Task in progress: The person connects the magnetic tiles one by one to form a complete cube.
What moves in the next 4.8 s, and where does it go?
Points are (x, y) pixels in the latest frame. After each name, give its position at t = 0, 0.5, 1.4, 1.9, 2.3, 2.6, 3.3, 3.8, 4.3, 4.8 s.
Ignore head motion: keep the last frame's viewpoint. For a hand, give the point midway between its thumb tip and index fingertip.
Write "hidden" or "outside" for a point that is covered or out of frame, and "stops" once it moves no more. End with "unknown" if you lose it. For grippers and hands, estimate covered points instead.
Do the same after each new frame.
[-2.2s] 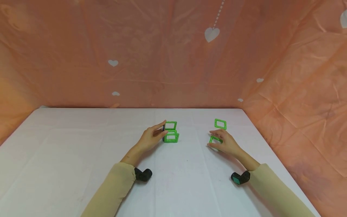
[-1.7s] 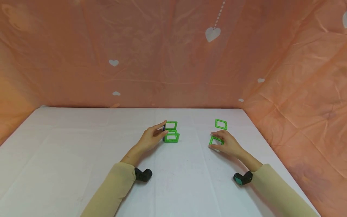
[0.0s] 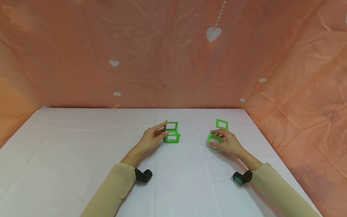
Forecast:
green square magnetic tile: (214, 141) (209, 138) (199, 135) (193, 132) (188, 132) (186, 131) (181, 132) stops
right hand: (208, 138) (204, 134) (196, 131) (191, 129) (187, 129) (185, 127) (181, 129) (179, 129) stops

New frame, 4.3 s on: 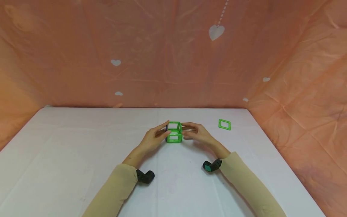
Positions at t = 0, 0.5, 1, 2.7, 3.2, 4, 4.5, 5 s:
green square magnetic tile: (224, 124) (224, 124) (224, 124) (225, 124) (223, 124) (221, 125) (215, 124) (207, 122)
right hand: (180, 129) (179, 128) (186, 128) (221, 123) (222, 124) (220, 125) (214, 124) (206, 122)

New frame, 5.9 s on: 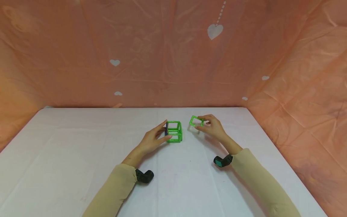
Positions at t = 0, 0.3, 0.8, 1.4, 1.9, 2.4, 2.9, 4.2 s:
green square magnetic tile: (196, 122) (192, 121) (186, 121) (178, 123) (174, 126) stops
right hand: (195, 123) (191, 122) (184, 122) (177, 124) (173, 126) (174, 126) (178, 123) (178, 124)

